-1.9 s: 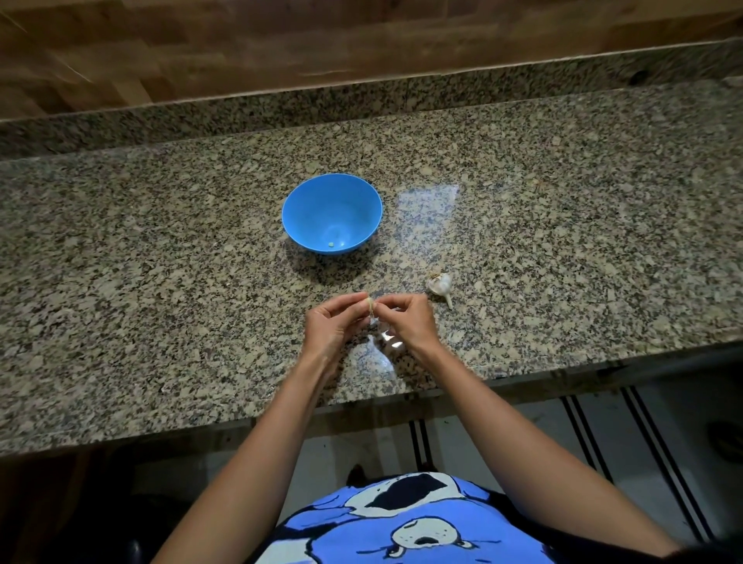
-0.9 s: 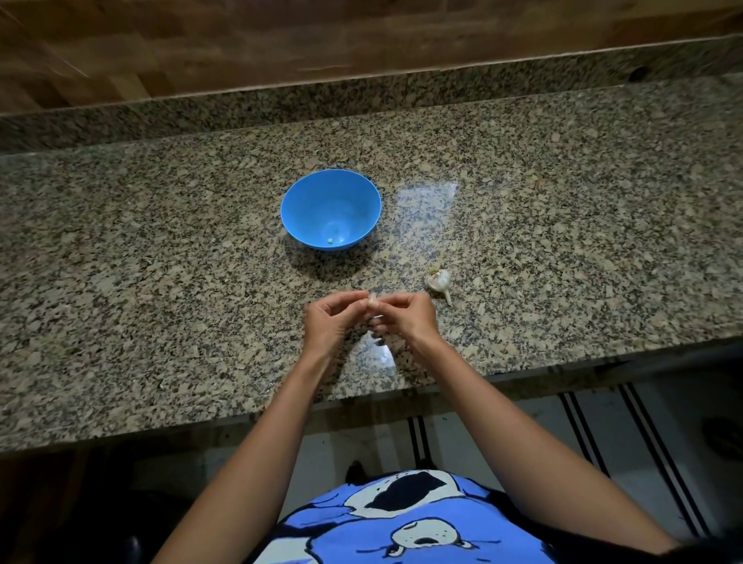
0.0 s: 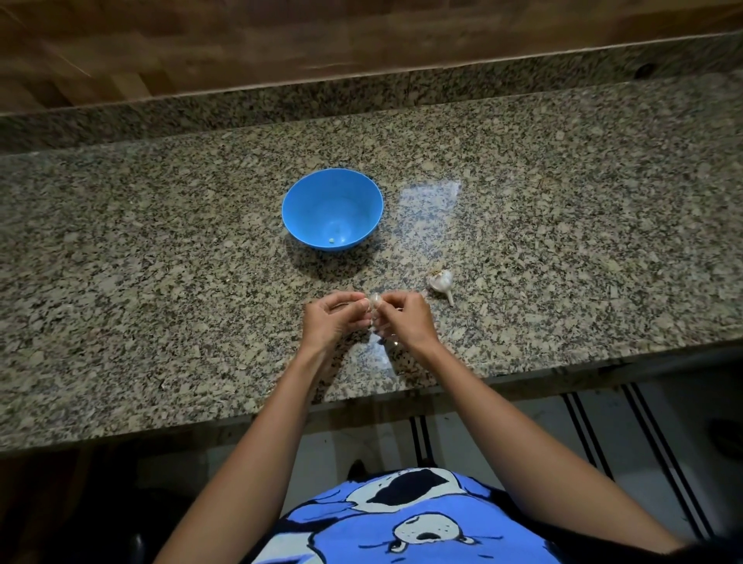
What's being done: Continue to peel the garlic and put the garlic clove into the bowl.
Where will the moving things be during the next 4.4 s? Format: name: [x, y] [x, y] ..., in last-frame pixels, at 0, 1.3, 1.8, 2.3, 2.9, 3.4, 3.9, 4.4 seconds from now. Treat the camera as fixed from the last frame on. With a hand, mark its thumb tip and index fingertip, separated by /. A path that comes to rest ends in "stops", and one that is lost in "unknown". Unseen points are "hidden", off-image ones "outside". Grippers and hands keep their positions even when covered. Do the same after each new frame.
garlic clove: [371, 302] [366, 299] [334, 307] [339, 312] stops
garlic skin pieces: hidden hidden hidden hidden hidden [421, 333] [462, 334] [423, 348]
left hand: [368, 306]/[366, 298] [369, 306]/[367, 288] [331, 308]/[337, 300] [391, 306]/[376, 278] [391, 333]/[396, 329] [411, 318]/[419, 310] [411, 364]/[430, 344] [312, 387]/[334, 377]
right hand: [375, 301]/[371, 311] [369, 305]/[366, 305] [386, 303]/[387, 304] [437, 308]/[432, 302] [434, 309]/[426, 310] [422, 317]/[408, 317] [467, 316]/[447, 317] [428, 330]/[405, 333]

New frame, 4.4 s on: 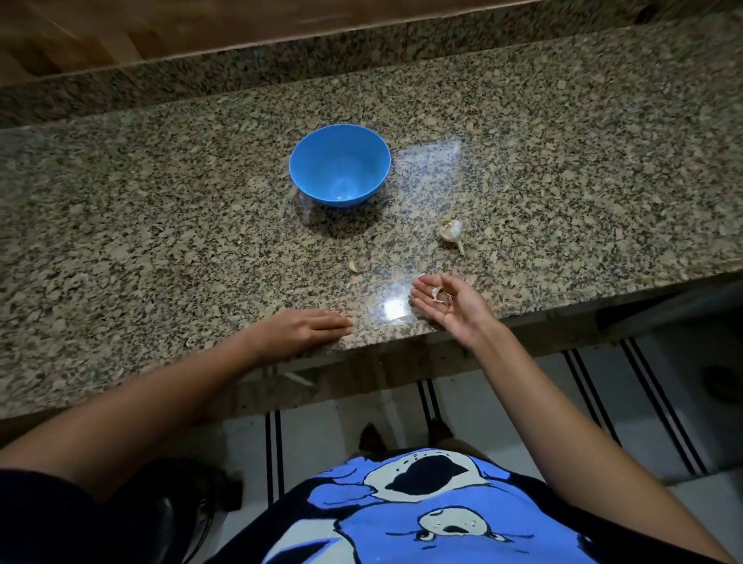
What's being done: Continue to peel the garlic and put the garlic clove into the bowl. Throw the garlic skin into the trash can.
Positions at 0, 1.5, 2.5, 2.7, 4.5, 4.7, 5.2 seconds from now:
garlic skin pieces: [438, 294] [373, 295] [411, 335] [420, 336] outside outside [116, 531]
left hand: [332, 338]/[352, 329] [308, 338]/[319, 314] [355, 309]/[377, 297] [369, 328]/[396, 320] outside outside outside
right hand: [441, 277]/[419, 281] [372, 280]/[352, 288] [422, 317]/[400, 312] [433, 321]/[410, 314] outside outside [113, 521]/[128, 516]

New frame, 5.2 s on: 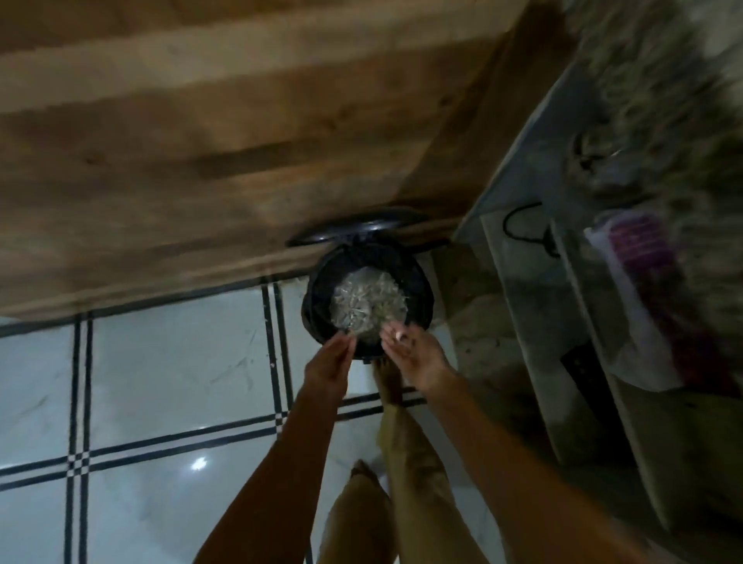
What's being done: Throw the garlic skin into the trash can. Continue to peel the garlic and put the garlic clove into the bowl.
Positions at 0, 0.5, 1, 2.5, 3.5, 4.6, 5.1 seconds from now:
left hand: [349, 346]/[351, 337] [355, 315]/[361, 309] [499, 336]/[497, 339] unknown
right hand: [416, 338]/[410, 339] [386, 314]/[389, 305] [550, 376]/[532, 360] unknown

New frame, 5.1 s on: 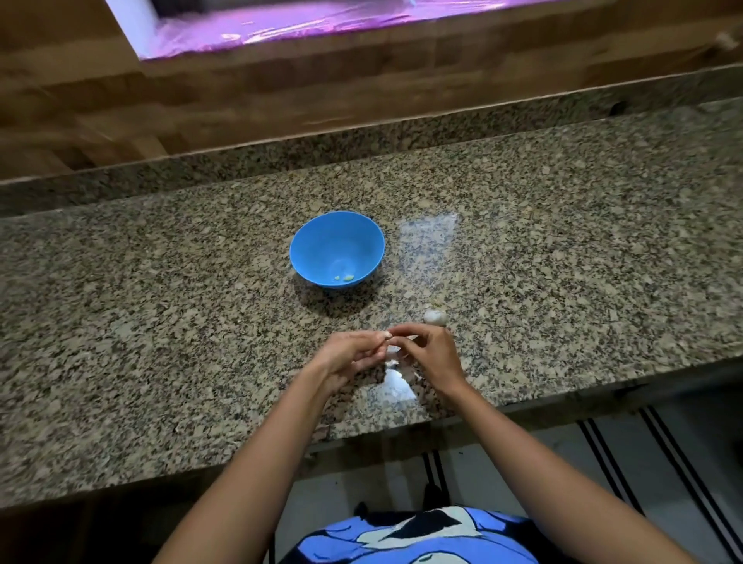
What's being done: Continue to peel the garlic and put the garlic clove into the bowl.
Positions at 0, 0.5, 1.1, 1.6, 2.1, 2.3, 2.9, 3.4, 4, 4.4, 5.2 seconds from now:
garlic clove: [387, 336] [379, 332] [379, 332] [382, 336] [363, 322] [365, 329] [371, 329] stops
left hand: [383, 341]/[389, 339] [375, 323]/[377, 328] [375, 323]/[376, 332] [382, 336]/[382, 319] [362, 326]/[363, 318] [367, 332]/[367, 324] stops
right hand: [392, 341]/[389, 330] [383, 333]/[378, 326] [379, 330]/[378, 340] [386, 336]/[380, 348] [392, 327]/[389, 349] [383, 338]/[383, 332] [368, 330]/[369, 327] [370, 328]/[370, 329] [373, 326]/[370, 330] stops

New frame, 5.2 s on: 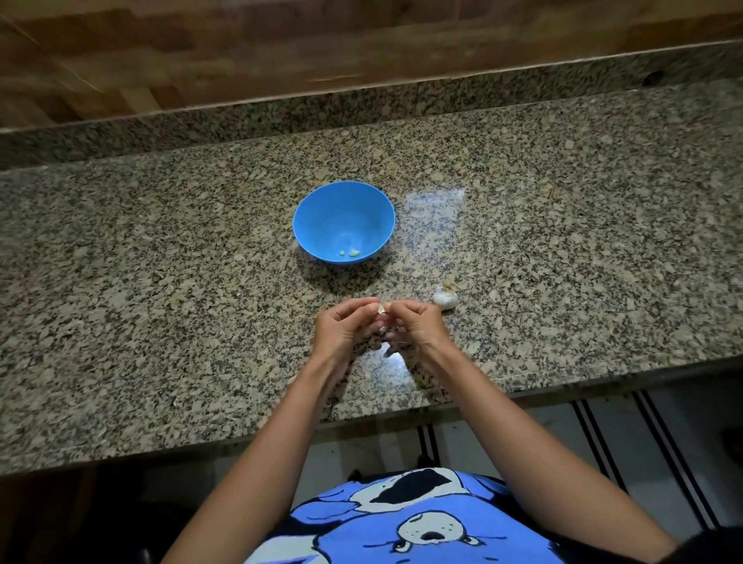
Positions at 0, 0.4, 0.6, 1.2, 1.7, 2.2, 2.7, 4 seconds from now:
garlic clove: [381, 309] [371, 313] [375, 316] [379, 311] [379, 309] [378, 302] [375, 302] [367, 297]
left hand: [378, 310]/[378, 303] [370, 316]/[370, 306] [373, 320]/[371, 311] [375, 313]/[380, 302] [378, 310]/[379, 300] [374, 302]/[373, 292] [375, 302]/[371, 296] [365, 299]/[363, 290]
right hand: [384, 308]/[380, 311] [396, 306]/[394, 315] [387, 313]/[392, 327] [382, 312]/[375, 311] [380, 310]/[374, 310] [374, 308]/[370, 307] [377, 302]/[374, 296] [380, 301]/[373, 305]

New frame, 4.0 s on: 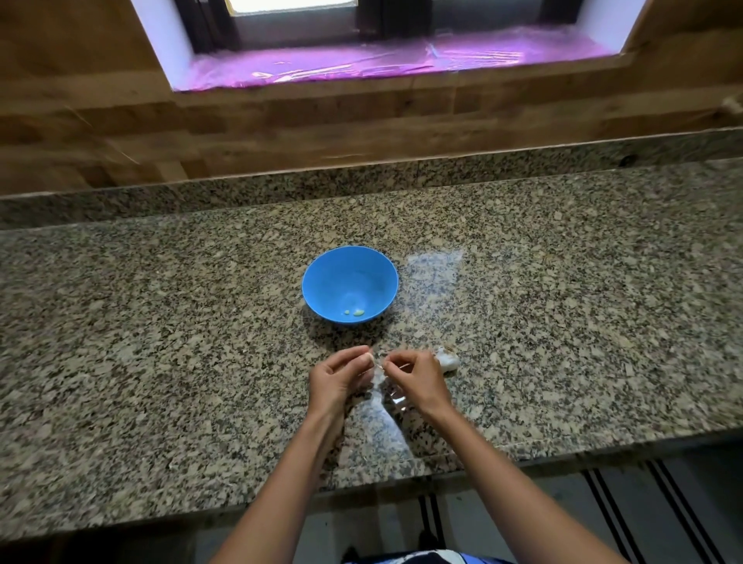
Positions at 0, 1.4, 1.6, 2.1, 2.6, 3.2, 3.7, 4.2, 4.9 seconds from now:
white garlic bulb: [448, 362] [448, 362] [448, 362] [448, 362] [448, 362] [448, 362] [448, 362] [448, 362] [492, 334]
garlic clove: [370, 358] [377, 369] [377, 370] [326, 373] stops
garlic skin pieces: hidden hidden hidden hidden hidden hidden [422, 404] [478, 411] [512, 414]
left hand: [369, 360]/[367, 351] [377, 366]/[377, 359] [375, 368]/[376, 359] [326, 376]/[327, 364] [403, 359]/[397, 335] [411, 386]/[427, 374] [418, 389]/[441, 381] [413, 408]/[382, 355] [494, 339]/[489, 308]
right hand: [383, 362]/[377, 365] [374, 364]/[374, 363] [376, 367]/[376, 363] [399, 373]/[402, 375] [443, 367]/[435, 360] [419, 375]/[399, 373] [410, 372]/[398, 371] [479, 383]/[463, 377] [518, 389]/[501, 380]

